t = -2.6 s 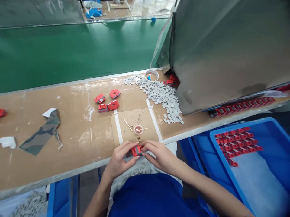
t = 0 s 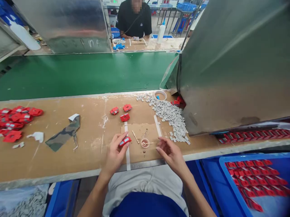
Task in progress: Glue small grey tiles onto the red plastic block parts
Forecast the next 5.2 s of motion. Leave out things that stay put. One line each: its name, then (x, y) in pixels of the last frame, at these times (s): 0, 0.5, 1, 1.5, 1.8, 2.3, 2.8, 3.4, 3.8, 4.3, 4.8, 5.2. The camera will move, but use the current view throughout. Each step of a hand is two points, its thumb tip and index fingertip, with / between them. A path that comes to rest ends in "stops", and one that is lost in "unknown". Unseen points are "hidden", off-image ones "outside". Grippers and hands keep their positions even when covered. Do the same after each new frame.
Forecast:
red plastic block: (125, 142) (136, 153) (136, 154) (137, 154) (137, 155) (137, 154) (136, 153) (136, 154) (137, 159) (138, 162) stops
thin glue applicator stick: (148, 143) (148, 143) (150, 140) (144, 149) (142, 150) (149, 146) (149, 143) stops
small grey tile: hidden hidden hidden hidden hidden hidden hidden (164, 130) (159, 147) (140, 158) (140, 158) (141, 160)
left hand: (128, 142)/(129, 133) (137, 153)/(138, 149) (137, 156)/(139, 151) (138, 155)/(139, 151) (138, 156)/(140, 151) (138, 155)/(139, 150) (137, 156)/(137, 150) (137, 156)/(137, 151) (135, 160)/(139, 148) (137, 162)/(140, 156) (137, 162)/(139, 157) (139, 163)/(142, 158)
right hand: (158, 147)/(158, 140) (150, 142)/(149, 145) (153, 139)/(155, 142) (149, 149)/(150, 151) (145, 150)/(148, 153) (153, 146)/(154, 149) (170, 140)/(168, 137) (166, 132)/(162, 133) (160, 145)/(156, 145) (141, 155)/(141, 158) (142, 158)/(142, 166) (142, 160)/(143, 163)

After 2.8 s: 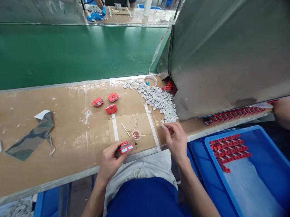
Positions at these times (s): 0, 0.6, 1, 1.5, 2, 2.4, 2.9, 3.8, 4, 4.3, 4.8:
red plastic block: (126, 148) (126, 149) (126, 155) (126, 159) (127, 159) (130, 159) (131, 166) (135, 156) (134, 156) (133, 155) (132, 159)
small grey tile: hidden (155, 119) (151, 139) (132, 153) (131, 152) (132, 154) (134, 160) hidden hidden hidden hidden
left hand: (128, 150)/(127, 144) (128, 151)/(128, 145) (126, 155)/(130, 142) (129, 157)/(131, 150) (129, 157)/(130, 151) (130, 157)/(133, 152) (132, 163)/(137, 162) (130, 158)/(130, 158) (129, 159)/(129, 159) (131, 163)/(131, 148) (132, 162)/(136, 154)
right hand: (162, 129)/(159, 126) (157, 121)/(152, 123) (152, 137)/(147, 137) (132, 150)/(132, 153) (133, 153)/(134, 160) (133, 154)/(135, 157) (131, 162)/(138, 164) (135, 159)/(132, 151) (135, 160)/(131, 153) (136, 158)/(135, 150) (136, 159)/(137, 164)

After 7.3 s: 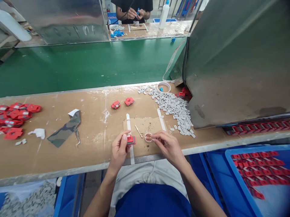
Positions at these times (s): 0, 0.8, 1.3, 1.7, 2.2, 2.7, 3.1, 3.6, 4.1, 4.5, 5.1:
red plastic block: (130, 140) (133, 145) (132, 146) (139, 148) (139, 148) (139, 148) (137, 147) (136, 147) (137, 147) (137, 147) (140, 154)
thin glue applicator stick: (152, 138) (154, 136) (155, 137) (144, 143) (143, 143) (143, 144) (155, 137) (153, 139) stops
small grey tile: hidden hidden hidden hidden hidden hidden hidden hidden hidden (169, 131) (143, 151)
left hand: (126, 135)/(131, 132) (137, 147)/(135, 140) (136, 148)/(134, 140) (138, 151)/(139, 142) (139, 150)/(140, 142) (137, 150)/(140, 144) (139, 150)/(138, 144) (138, 149)/(137, 144) (138, 150)/(138, 144) (137, 150)/(138, 142) (137, 155)/(141, 147)
right hand: (154, 138)/(150, 140) (159, 133)/(159, 137) (161, 133)/(162, 138) (150, 141)/(151, 145) (147, 142)/(147, 146) (146, 141)/(146, 146) (159, 137)/(160, 140) (171, 132)/(168, 128) (175, 132)/(171, 133) (171, 132)/(169, 134) (145, 149)/(145, 153)

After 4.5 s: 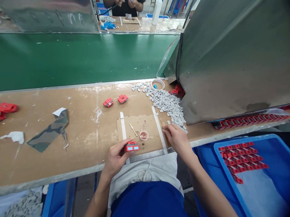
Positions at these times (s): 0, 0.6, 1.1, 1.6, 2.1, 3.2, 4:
red plastic block: (132, 146) (135, 154) (135, 155) (135, 156) (137, 164) (138, 159) (141, 153)
small grey tile: (163, 128) (139, 150) (138, 151) (137, 151) (139, 161) hidden hidden
left hand: (132, 149)/(133, 141) (132, 154)/(136, 146) (132, 155)/(137, 148) (135, 156)/(138, 150) (137, 161)/(142, 159) (138, 162)/(139, 156) (137, 156)/(138, 155)
right hand: (165, 129)/(163, 131) (140, 148)/(141, 152) (139, 148)/(142, 155) (141, 153)/(140, 161) (138, 160)/(144, 166) (141, 162)/(139, 153) (140, 157)/(139, 149)

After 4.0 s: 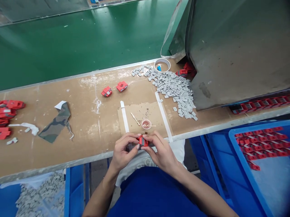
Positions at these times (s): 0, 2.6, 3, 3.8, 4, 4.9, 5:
red plastic block: (143, 142) (236, 109) stops
red plastic block: (107, 92) (107, 92) (106, 95) (128, 136) (129, 137) (136, 141) (136, 141)
thin glue applicator stick: (150, 125) (150, 125) (150, 125) (149, 122) (149, 121) (139, 137) (140, 137)
left hand: (139, 145)/(140, 144) (122, 127)/(124, 123) (109, 96)/(110, 91) (126, 139)/(132, 130) (133, 141)/(133, 132) (138, 141)/(138, 137) (138, 142)/(138, 138)
right hand: (142, 146)/(140, 139) (251, 113)/(246, 115) (186, 129)/(183, 131) (152, 121)/(148, 122) (153, 120)/(152, 122) (144, 135)/(145, 139) (144, 135)/(145, 139)

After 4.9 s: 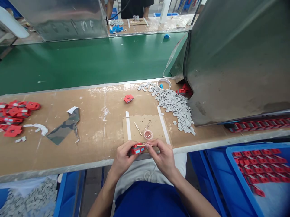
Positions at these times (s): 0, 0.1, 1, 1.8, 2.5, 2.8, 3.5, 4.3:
red plastic block: (138, 149) (139, 149) (137, 148) (136, 151) (138, 154) (137, 156) (140, 160) (145, 152)
thin glue applicator stick: (142, 145) (143, 145) (152, 137) stops
small grey tile: hidden hidden hidden (167, 122) (142, 152) (141, 152) (143, 158) hidden
left hand: (140, 150)/(141, 146) (140, 150)/(140, 147) (140, 150)/(140, 146) (136, 152)/(140, 139) (138, 155)/(142, 145) (140, 156)/(143, 147) (141, 160)/(145, 159) (143, 161)/(145, 152)
right hand: (147, 144)/(147, 148) (147, 144)/(147, 148) (169, 115)/(164, 115) (171, 121)/(170, 123) (142, 149)/(144, 154) (143, 150)/(145, 160) (142, 159)/(147, 163) (144, 157)/(144, 146)

